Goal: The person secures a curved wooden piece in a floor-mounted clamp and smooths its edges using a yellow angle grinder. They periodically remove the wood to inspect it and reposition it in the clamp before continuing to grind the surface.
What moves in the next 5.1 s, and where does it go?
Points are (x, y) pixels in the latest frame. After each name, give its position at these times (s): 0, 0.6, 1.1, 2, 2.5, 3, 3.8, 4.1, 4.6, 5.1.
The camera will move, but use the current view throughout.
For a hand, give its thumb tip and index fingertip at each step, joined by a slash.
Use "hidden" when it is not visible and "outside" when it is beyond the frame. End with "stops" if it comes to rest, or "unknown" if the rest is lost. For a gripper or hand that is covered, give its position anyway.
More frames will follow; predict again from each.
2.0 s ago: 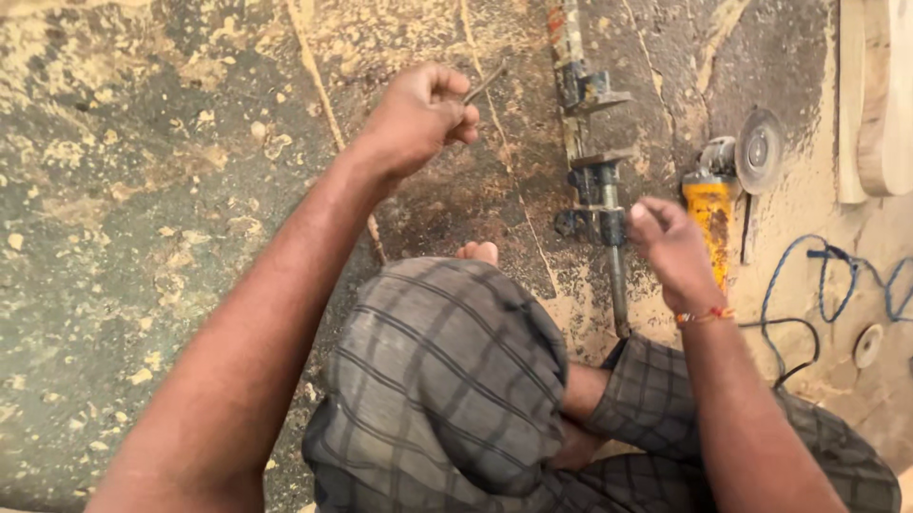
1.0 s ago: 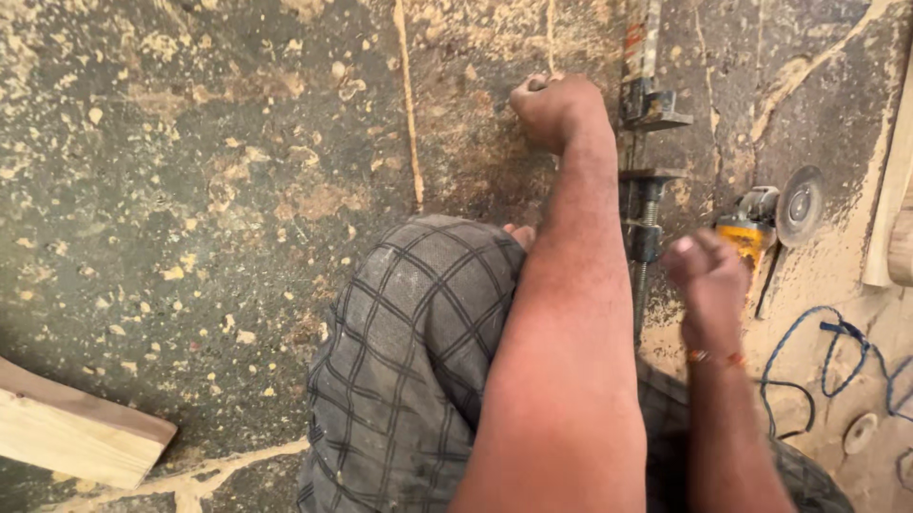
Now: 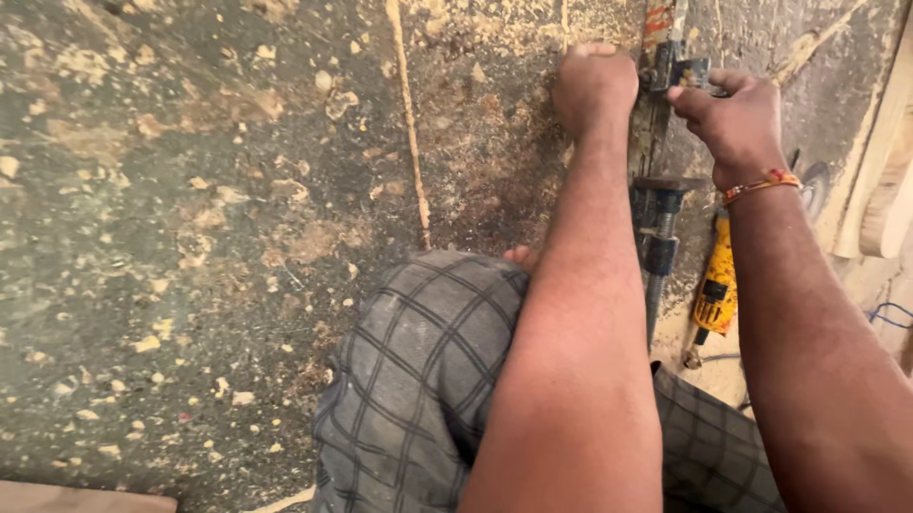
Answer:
metal bar clamp: (659, 185) (658, 187) (613, 164) (593, 147) (597, 149) (598, 165) (596, 138) (601, 139) (603, 137) (590, 134)
left hand: (620, 67)/(618, 60) (643, 75)/(637, 84) (600, 79)/(594, 50) (602, 91)/(581, 69) (600, 110)/(587, 100) (649, 159)/(623, 148) (605, 159)/(592, 123) (617, 161)/(601, 124) (629, 164)/(608, 132) (597, 269)/(594, 271)
right hand: (674, 96)/(709, 76) (687, 189)/(725, 174) (604, 293)/(605, 285) (602, 271)/(582, 283) (610, 264)/(596, 273) (609, 259)/(601, 259) (598, 251)/(580, 258) (600, 252)/(581, 258) (602, 248)/(586, 262) (616, 280)/(608, 271)

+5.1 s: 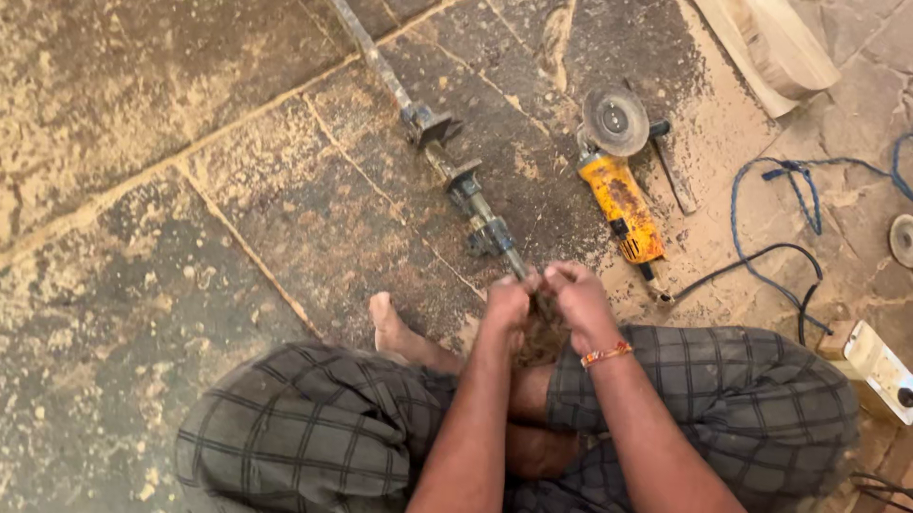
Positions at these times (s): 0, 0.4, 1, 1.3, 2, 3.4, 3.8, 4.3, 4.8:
metal bar clamp: (461, 180) (458, 175) (457, 172) (457, 171) (456, 170) (455, 158) (433, 163) (367, 36) (367, 36)
curved wooden plank with a knot: (782, 43) (782, 43) (782, 43) (782, 43) (782, 43) (782, 43) (782, 43) (782, 43) (771, 76)
left hand: (535, 272)/(537, 274) (533, 259)/(526, 266) (519, 254)/(521, 258) (531, 253)/(527, 267) (535, 256)/(522, 254) (544, 258)/(523, 279) (512, 275)/(490, 292) (530, 229)/(511, 185) (519, 305)/(493, 256)
right hand: (546, 271)/(543, 267) (530, 302)/(533, 294) (530, 295)/(548, 277) (534, 289)/(534, 286) (543, 287)/(535, 285) (553, 275)/(547, 290) (712, 152)/(708, 150) (750, 97)/(776, 102) (732, 110)/(757, 117)

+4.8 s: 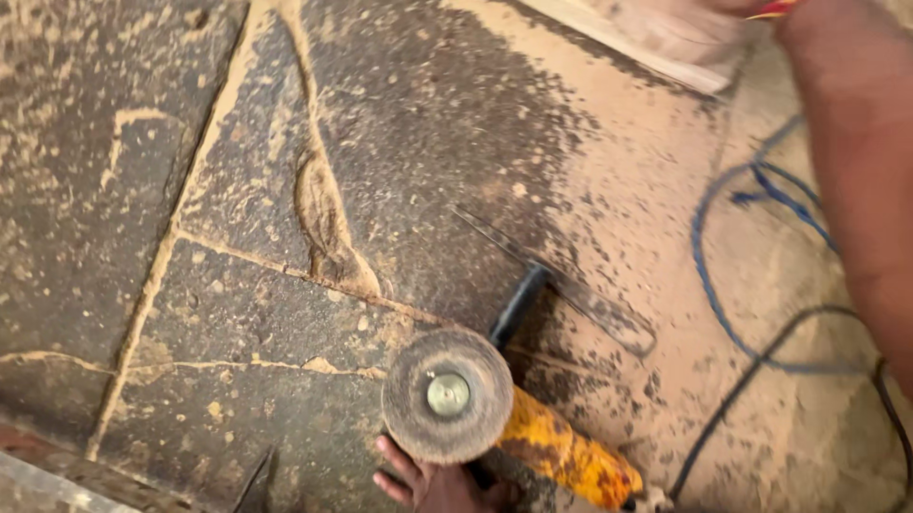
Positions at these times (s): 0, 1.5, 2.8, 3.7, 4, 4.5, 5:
metal bar clamp: (50, 487) (50, 487) (304, 447) (305, 444) (298, 462) (303, 448) (306, 453)
curved wooden plank with a knot: (671, 21) (109, 290) outside (239, 472) (256, 415) (229, 507) outside
left hand: (501, 488)/(445, 423) outside/(151, 497) outside outside outside outside outside
right hand: (643, 54)/(685, 34) (175, 457)/(170, 434) outside outside/(445, 496) outside outside/(443, 495) outside/(447, 502)

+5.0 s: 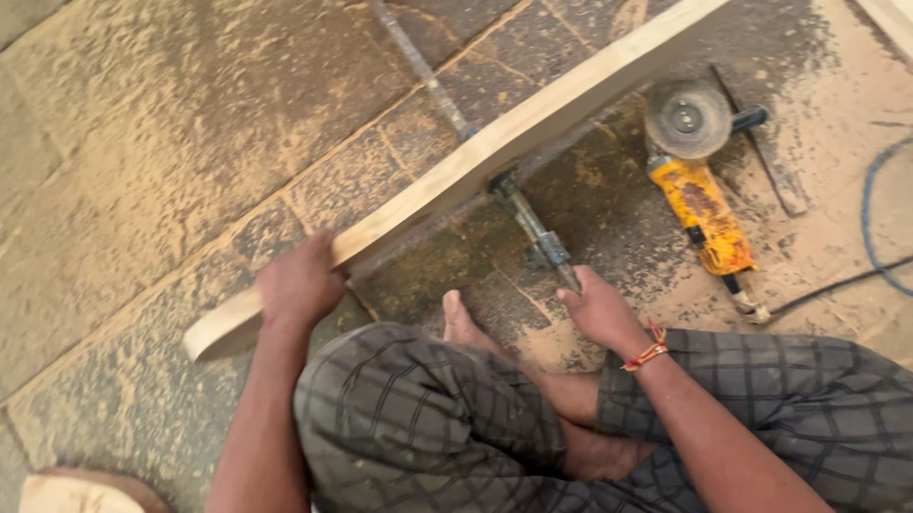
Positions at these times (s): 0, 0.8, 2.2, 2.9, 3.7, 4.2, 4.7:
curved wooden plank with a knot: (478, 164) (369, 228) outside (329, 240) (411, 226) (428, 193) (408, 204)
left hand: (344, 273)/(330, 243) (301, 323)/(265, 282) unknown
right hand: (560, 291)/(570, 274) (556, 275)/(551, 284) (480, 221)/(509, 107) (591, 74)/(591, 53) (615, 108)/(620, 68) (555, 274)/(561, 278) (583, 275)/(568, 297)

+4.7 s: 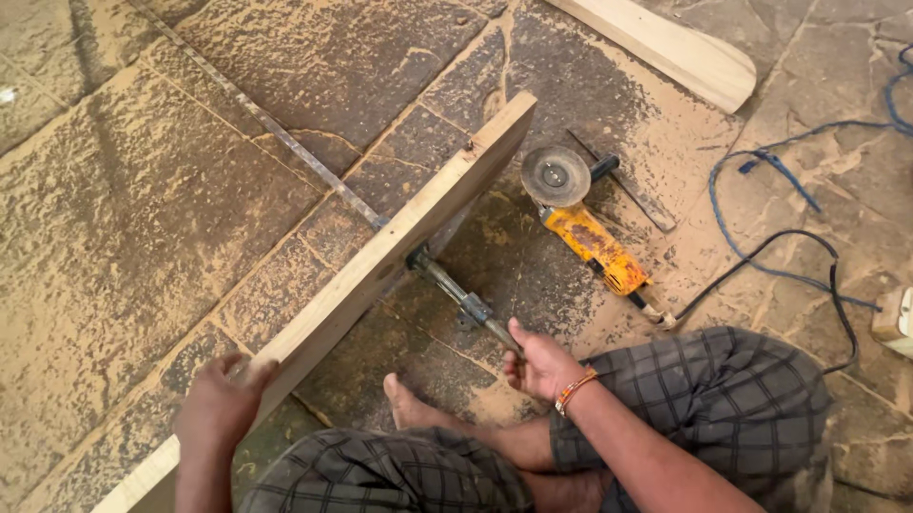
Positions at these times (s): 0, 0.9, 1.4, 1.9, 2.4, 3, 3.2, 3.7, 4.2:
flat metal file: (625, 185) (625, 185) (625, 185) (625, 185) (638, 218) (734, 200) (680, 288) (640, 301) (615, 270)
left hand: (275, 364)/(231, 357) (493, 325)/(499, 333) (494, 332)/(498, 338) (509, 349)/(504, 343) (509, 355)/(503, 353) (485, 320)/(507, 320) (487, 316)/(515, 319) (492, 311)/(519, 318) (516, 319)/(519, 330)
right hand: (515, 327)/(508, 351) (505, 340)/(503, 359) (512, 343)/(506, 361) (609, 188)/(617, 186) (639, 228)/(659, 220) (802, 204)/(790, 212) (736, 275)/(743, 276) (694, 278)/(706, 273) (654, 244)/(654, 231)

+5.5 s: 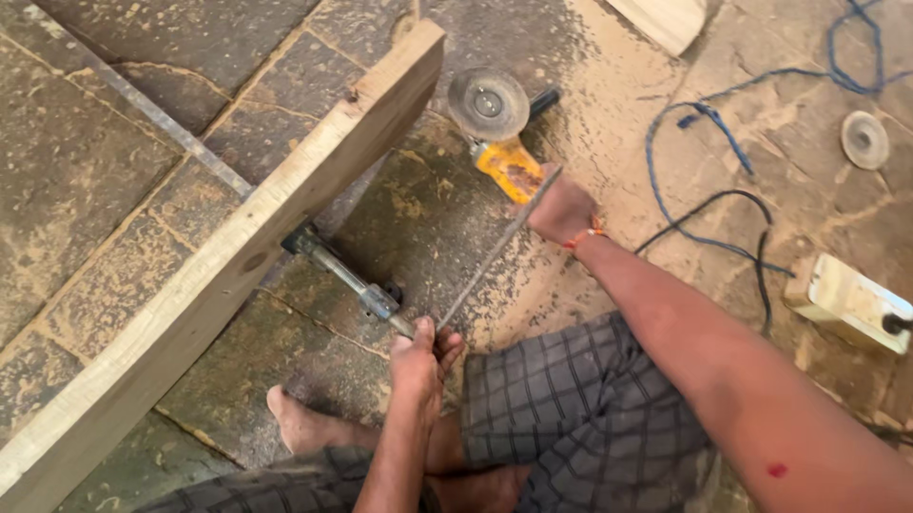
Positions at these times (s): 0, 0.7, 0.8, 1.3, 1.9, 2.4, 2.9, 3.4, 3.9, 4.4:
metal bar clamp: (301, 239) (299, 241) (296, 239) (307, 241) (325, 204) (291, 240) stops
yellow angle grinder: (511, 168) (612, 138) stops
flat metal file: (496, 249) (498, 251) (499, 247) (482, 254) (502, 220) (548, 182) (318, 424) (298, 407) (311, 388) (344, 372)
left hand: (423, 320)/(430, 326) (422, 324)/(427, 326) (421, 322)/(426, 326) (433, 324)/(438, 327) (447, 285)/(447, 296) (180, 343)/(172, 313) (277, 419)/(249, 418) (152, 478)/(181, 480) (184, 446)/(205, 451) (239, 449)/(254, 416)
right hand: (513, 203)/(539, 180) (624, 113)/(657, 97) (581, 107)/(602, 76) (458, 223)/(465, 201) (488, 193)/(486, 206) (571, 102)/(539, 135) (315, 445)/(295, 415) (387, 278)/(404, 273) (397, 433)/(443, 392) (384, 431)/(389, 391)

